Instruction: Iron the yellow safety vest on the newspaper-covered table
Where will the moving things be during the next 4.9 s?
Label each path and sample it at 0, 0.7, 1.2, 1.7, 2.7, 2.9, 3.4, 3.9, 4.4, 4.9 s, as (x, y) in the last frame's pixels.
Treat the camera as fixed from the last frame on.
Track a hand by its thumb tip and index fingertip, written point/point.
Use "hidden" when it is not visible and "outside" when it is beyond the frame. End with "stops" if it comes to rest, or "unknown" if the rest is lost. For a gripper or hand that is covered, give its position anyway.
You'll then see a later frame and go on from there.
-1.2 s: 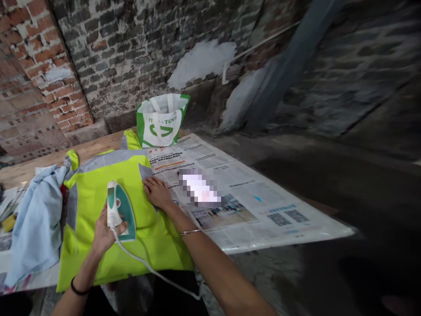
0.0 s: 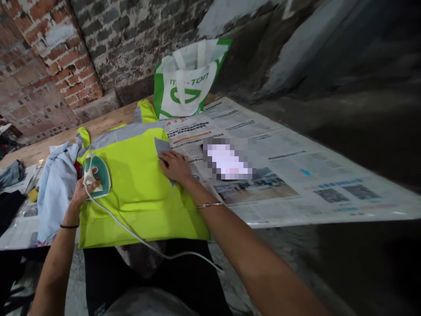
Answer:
teal and white iron: (97, 176) (101, 189) (107, 198) (116, 178) (141, 193) (141, 195) (136, 191) (135, 183) (122, 151) (127, 194)
left hand: (100, 183)/(96, 180) (104, 201)/(100, 197) (104, 218)/(99, 215) (105, 226)/(104, 225) (145, 238)/(142, 226) (153, 236)/(153, 225) (151, 233)/(153, 226) (155, 236)/(157, 228) (157, 235)/(160, 227) (148, 234)/(155, 227)
right hand: (161, 162)/(158, 157) (162, 160)/(158, 157) (87, 190)/(100, 178) (116, 175)/(109, 163) (131, 191)/(138, 177) (127, 191)/(137, 177) (123, 177)/(133, 171) (120, 172)/(129, 165) (113, 145)/(119, 141) (116, 188)/(125, 179)

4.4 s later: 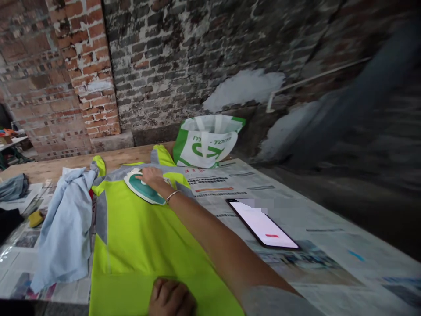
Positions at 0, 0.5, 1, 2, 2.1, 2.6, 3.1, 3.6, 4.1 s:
teal and white iron: (145, 186) (154, 240) (138, 198) (162, 200) (164, 210) (147, 191) (151, 229) (130, 195) (139, 223)
left hand: (190, 311)/(195, 298) (187, 310)/(195, 299) (184, 303)/(191, 293) (188, 310)/(192, 295) (188, 311)/(192, 296) (188, 310)/(195, 300) (189, 310)/(194, 299) (191, 315)/(196, 300) (186, 309)/(193, 296)
right hand: (137, 177)/(144, 175) (142, 229)/(151, 219) (129, 186)/(133, 186) (153, 184)/(158, 184) (153, 192)/(159, 192) (140, 177)/(143, 177) (139, 213)/(143, 207) (123, 182)/(125, 180) (128, 209)/(133, 206)

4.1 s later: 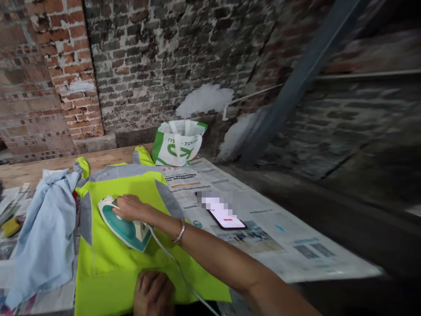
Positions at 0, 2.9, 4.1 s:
teal and white iron: (124, 224) (131, 196) (139, 230)
right hand: (113, 211)/(118, 208) (125, 188)/(127, 184) (129, 224)/(134, 213)

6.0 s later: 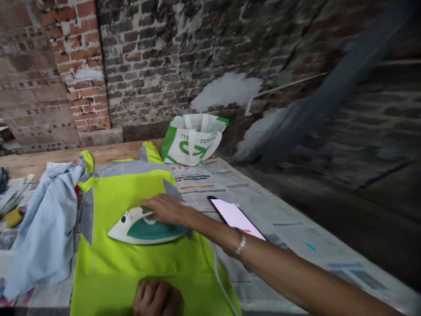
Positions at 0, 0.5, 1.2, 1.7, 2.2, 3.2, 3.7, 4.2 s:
teal and white iron: (147, 227) (140, 208) (145, 231) (137, 223) (126, 195) (141, 177) (142, 201) (122, 181)
right hand: (149, 214)/(144, 212) (139, 196)/(136, 193) (145, 220)/(142, 218) (137, 210)/(133, 208) (125, 187)/(125, 182) (141, 171)/(138, 166) (142, 191)/(140, 189) (122, 171)/(121, 169)

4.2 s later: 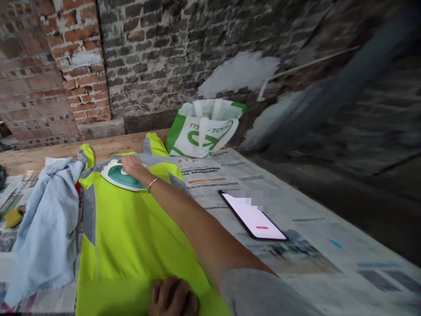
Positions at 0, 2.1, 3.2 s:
teal and white iron: (126, 176) (145, 183) (145, 173)
left hand: (195, 314)/(195, 297) (181, 302)/(189, 287) (188, 311)/(196, 294)
right hand: (125, 167)/(124, 164) (147, 167)/(143, 168) (146, 166)/(143, 159)

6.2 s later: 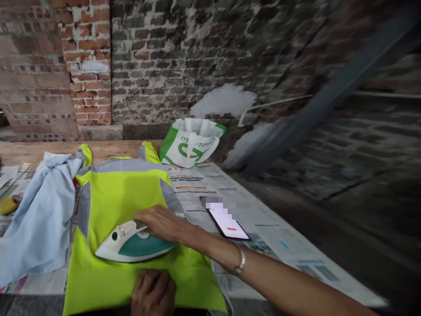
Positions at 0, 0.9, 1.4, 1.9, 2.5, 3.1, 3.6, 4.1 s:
teal and white iron: (136, 243) (142, 176) (136, 224) (122, 176) (138, 239) (149, 237) (139, 186) (143, 174)
right hand: (144, 226)/(139, 227) (143, 171)/(140, 166) (138, 211)/(133, 209) (123, 166)/(123, 164) (142, 225)/(137, 223) (148, 224)/(143, 219) (142, 174)/(137, 171) (144, 167)/(142, 160)

